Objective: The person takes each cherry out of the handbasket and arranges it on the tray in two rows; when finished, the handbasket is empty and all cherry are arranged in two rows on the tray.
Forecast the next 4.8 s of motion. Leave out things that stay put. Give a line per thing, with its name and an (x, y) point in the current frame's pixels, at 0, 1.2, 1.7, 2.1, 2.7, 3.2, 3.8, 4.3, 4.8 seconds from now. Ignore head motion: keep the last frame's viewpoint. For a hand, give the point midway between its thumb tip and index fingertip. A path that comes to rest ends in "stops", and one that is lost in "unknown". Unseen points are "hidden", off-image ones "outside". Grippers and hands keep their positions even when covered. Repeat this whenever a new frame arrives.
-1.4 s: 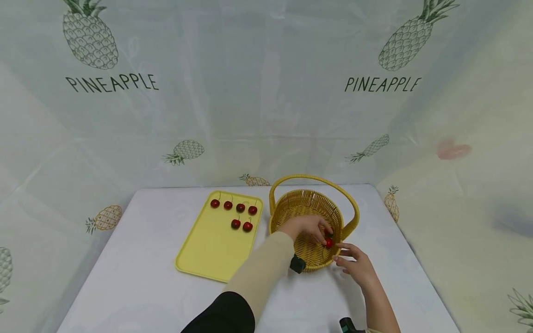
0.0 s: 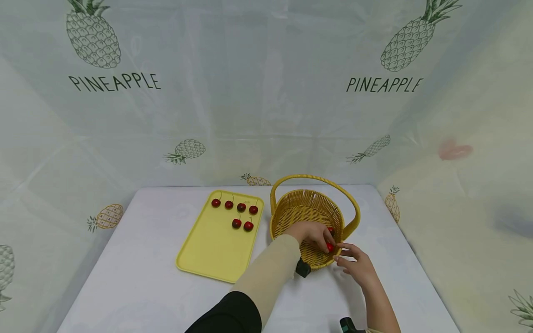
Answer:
red cherry: (330, 248) (308, 231) (291, 225) (277, 227) (254, 230) (235, 227) (222, 223) stops
left hand: (335, 253) (313, 236) (297, 230) (283, 230) (257, 234) (239, 233) (226, 228) (221, 224) (220, 224)

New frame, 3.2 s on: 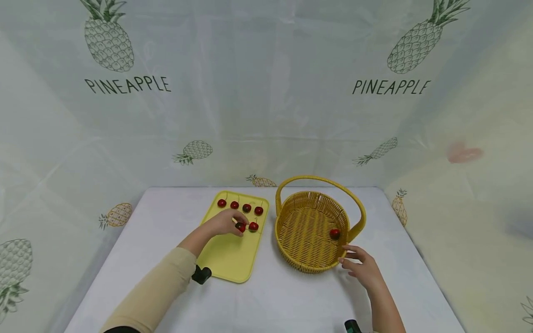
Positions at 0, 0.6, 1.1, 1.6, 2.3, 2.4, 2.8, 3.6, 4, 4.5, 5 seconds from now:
red cherry: (241, 227) (228, 223) (225, 220) (225, 221) stops
left hand: (245, 233) (232, 228) (227, 224) (226, 224) (230, 224) (230, 224) (231, 225) (230, 224) (235, 216) (262, 220) (293, 225)

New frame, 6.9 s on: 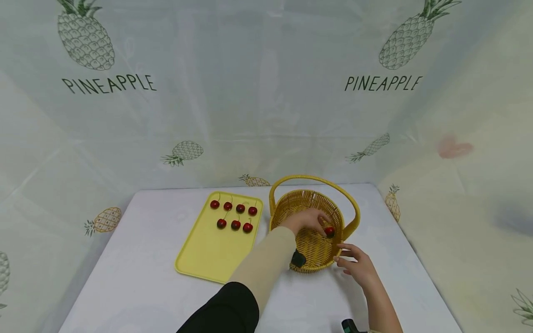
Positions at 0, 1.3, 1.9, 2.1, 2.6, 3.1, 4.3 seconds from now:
red cherry: (329, 231) (331, 237) (324, 230) (318, 228) (310, 230) (292, 228) (237, 223)
left hand: (332, 233) (336, 244) (328, 236) (322, 234) (315, 237) (298, 233) (240, 225)

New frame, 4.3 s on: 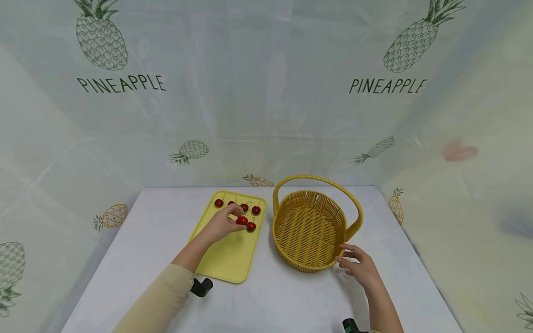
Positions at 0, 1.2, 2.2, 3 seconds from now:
red cherry: (242, 221) (212, 215) stops
left hand: (245, 224) (213, 217) (211, 221) (211, 221)

